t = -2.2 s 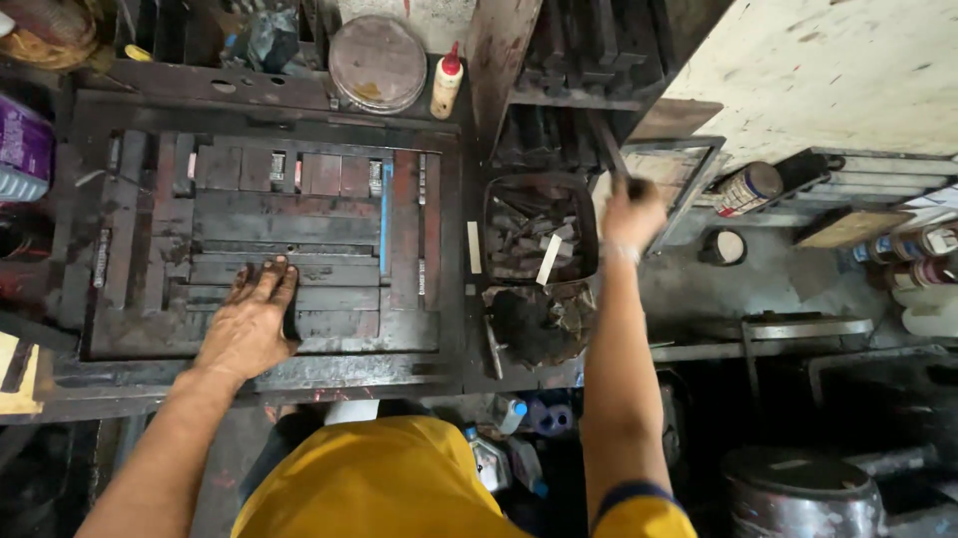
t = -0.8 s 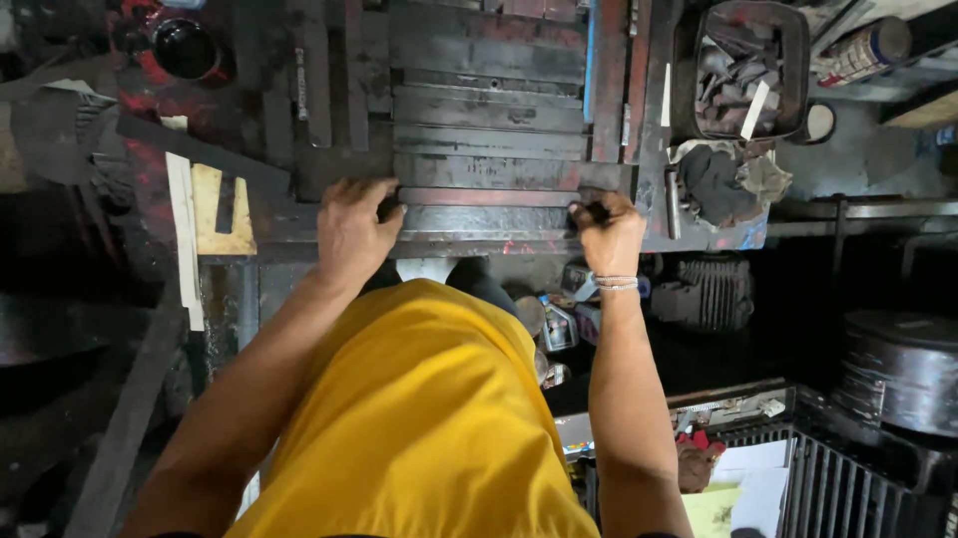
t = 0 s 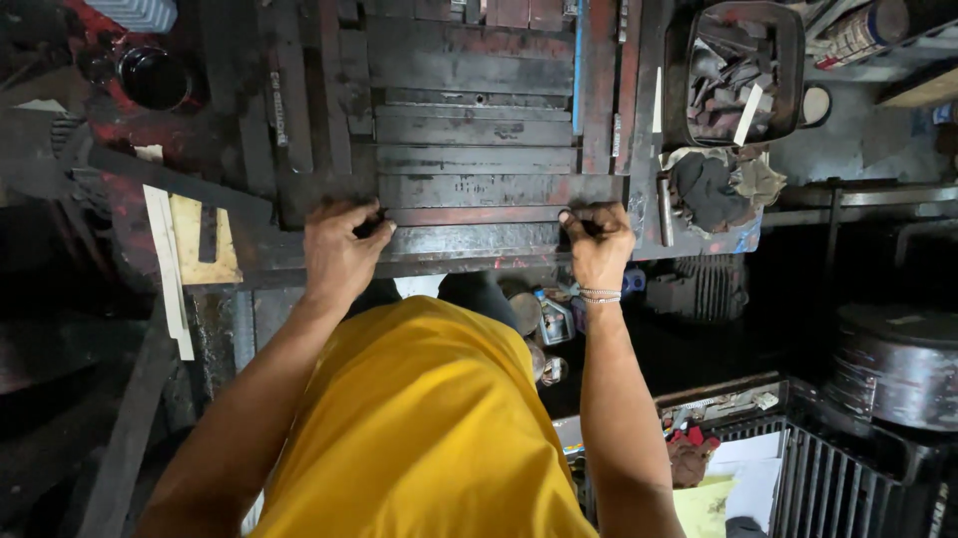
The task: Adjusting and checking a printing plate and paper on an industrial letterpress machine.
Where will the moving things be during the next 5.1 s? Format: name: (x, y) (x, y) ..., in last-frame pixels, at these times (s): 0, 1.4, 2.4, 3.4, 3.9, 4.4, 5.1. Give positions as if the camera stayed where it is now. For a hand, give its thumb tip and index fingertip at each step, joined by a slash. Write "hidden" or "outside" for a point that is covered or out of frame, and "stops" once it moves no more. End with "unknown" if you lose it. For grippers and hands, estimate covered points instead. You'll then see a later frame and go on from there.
reddish wooden spacer strip: (476, 215) (472, 212) (475, 211) (488, 189) stops
left hand: (392, 225)/(376, 203) (389, 223)/(380, 208) (391, 222)/(382, 206) (393, 215)/(383, 191) (399, 252)/(387, 231) (395, 248)/(384, 231) (195, 242)/(188, 230)
right hand: (563, 217)/(575, 218) (561, 213)/(573, 210) (566, 211)/(581, 209) (735, 54)/(749, 42) (700, 44)/(716, 21) (715, 31)/(708, 5) (782, 70)/(793, 62)

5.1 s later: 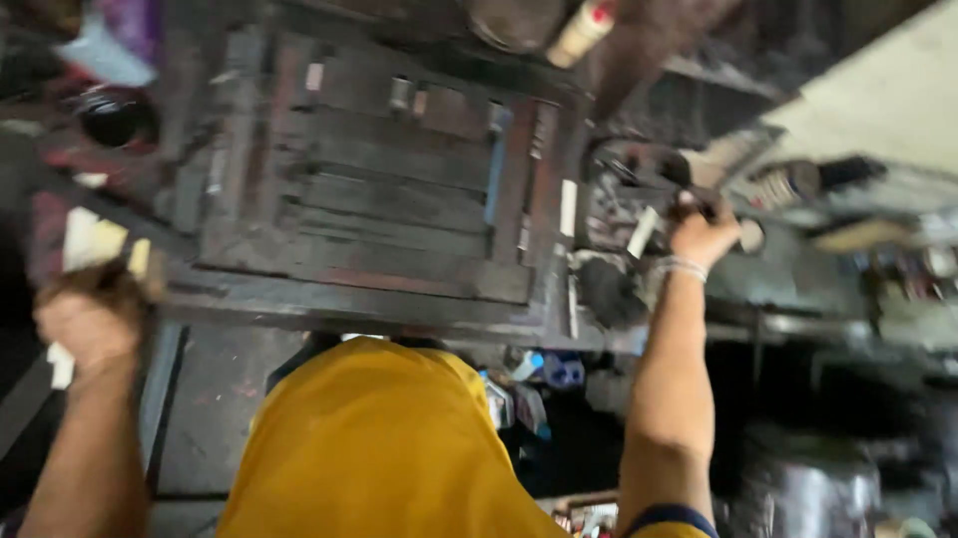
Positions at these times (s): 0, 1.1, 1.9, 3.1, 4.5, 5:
left hand: (115, 295)/(111, 282) (321, 208)/(305, 185) (341, 180)/(320, 168) (330, 168)/(317, 153) (303, 293)/(297, 287) (302, 292)/(297, 285)
right hand: (682, 197)/(690, 192) (510, 222)/(517, 218) (468, 195)/(491, 189) (466, 186)/(498, 181) (478, 304)/(491, 303) (480, 304)/(495, 302)

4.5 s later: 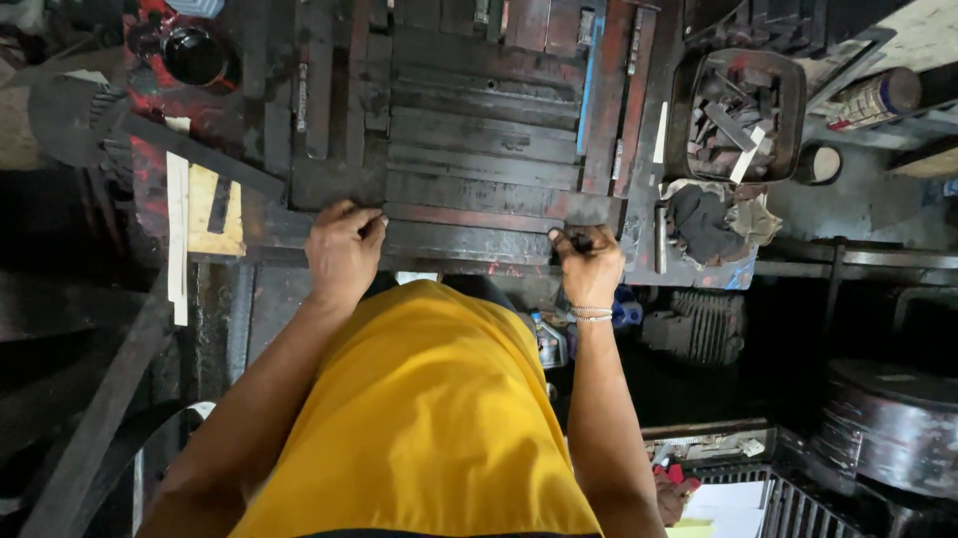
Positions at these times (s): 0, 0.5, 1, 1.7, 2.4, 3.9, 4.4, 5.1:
right hand: (555, 236)/(568, 235) (557, 236)/(572, 234) (564, 242)/(560, 230) (561, 227)/(565, 218) (541, 267)/(533, 246) (786, 148)/(800, 143) (684, 177)/(688, 183) (477, 223)/(470, 215)

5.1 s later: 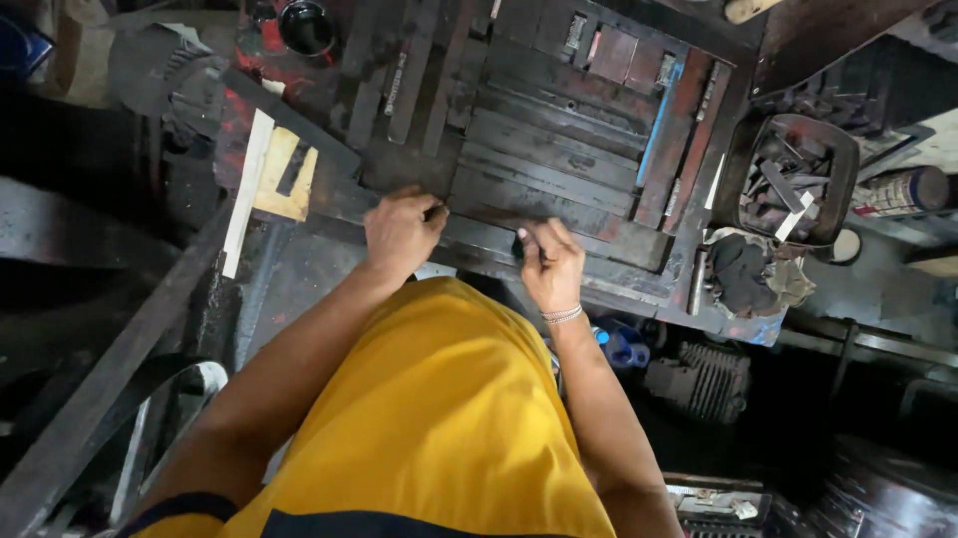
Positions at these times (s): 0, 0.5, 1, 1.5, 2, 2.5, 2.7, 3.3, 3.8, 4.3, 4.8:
thin dark metal strip: (566, 114) (566, 114) (566, 114) (566, 114) (548, 110) (518, 117) (525, 80) (528, 119) (528, 121) (527, 123) (546, 124)
left hand: (444, 212)/(438, 205) (442, 214)/(431, 217) (458, 206)/(460, 193) (547, 175)/(563, 152) (550, 179)/(559, 152) (564, 175)/(552, 149) (564, 171)/(552, 155) (586, 195)/(553, 160) (591, 209)/(551, 162) (588, 211)/(553, 164) (518, 156)/(509, 110)
right hand: (528, 235)/(524, 226) (513, 249)/(499, 228) (553, 235)/(550, 230) (738, 140)/(749, 133) (605, 117)/(614, 101) (534, 123)/(532, 97) (547, 106)/(546, 79) (540, 131)/(541, 107) (540, 132)/(543, 111) (537, 138)/(539, 115) (614, 88)/(612, 89)

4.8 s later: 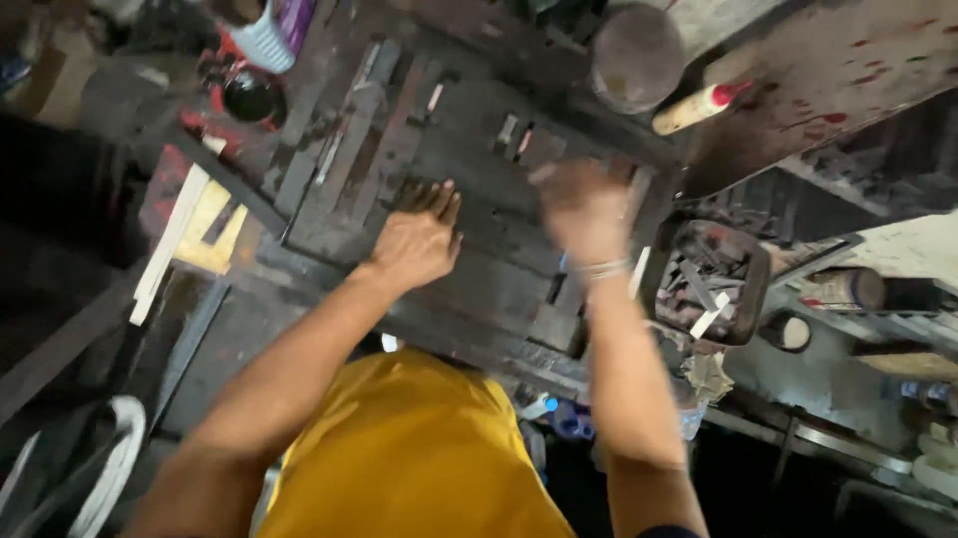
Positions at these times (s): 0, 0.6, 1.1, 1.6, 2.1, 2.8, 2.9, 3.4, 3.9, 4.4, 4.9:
left hand: (456, 236)/(451, 194) (460, 247)/(447, 201) (329, 204)/(345, 166) (338, 205)/(362, 161) (363, 180)/(383, 148) (378, 166)/(395, 140) (384, 157)/(406, 119) (398, 160)/(407, 120) (395, 160)/(409, 120) (387, 168)/(406, 118) (393, 165)/(405, 133)
right hand: (540, 191)/(539, 192) (554, 188)/(555, 196) (570, 333)/(572, 356) (496, 374)/(548, 358) (486, 358)/(550, 362) (489, 353)/(547, 358) (490, 354)/(544, 360) (489, 353)/(544, 360) (487, 352)/(538, 363) (494, 334)/(527, 351) (350, 69)/(375, 59)

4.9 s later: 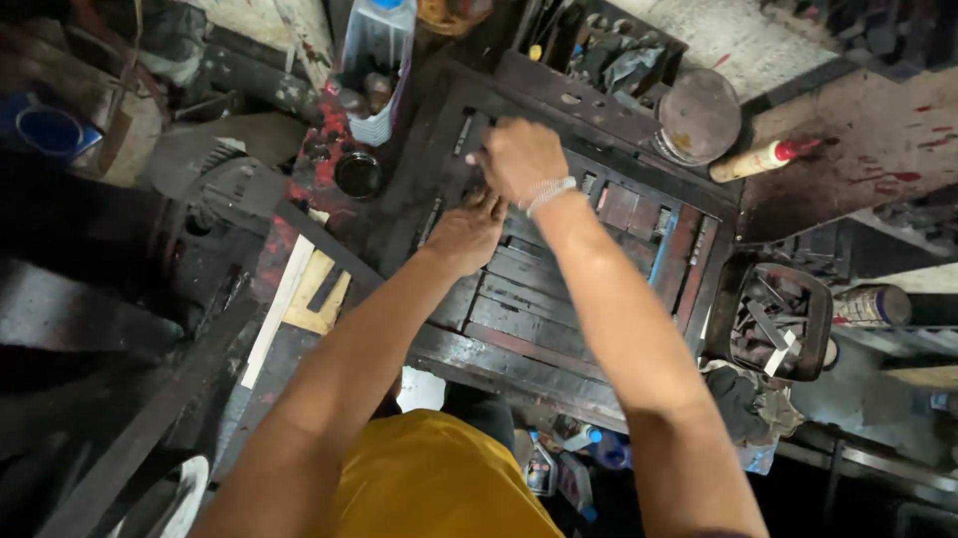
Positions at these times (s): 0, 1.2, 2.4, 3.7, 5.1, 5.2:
left hand: (487, 231)/(497, 200) (463, 233)/(483, 196) (430, 261)/(430, 246) (428, 251)/(426, 238) (416, 266)/(412, 244) (415, 267)/(413, 246)
right hand: (473, 159)/(495, 149) (503, 181)/(496, 159) (515, 165)/(504, 153) (548, 321)/(556, 323) (732, 418)/(760, 426) (725, 390)/(752, 388)

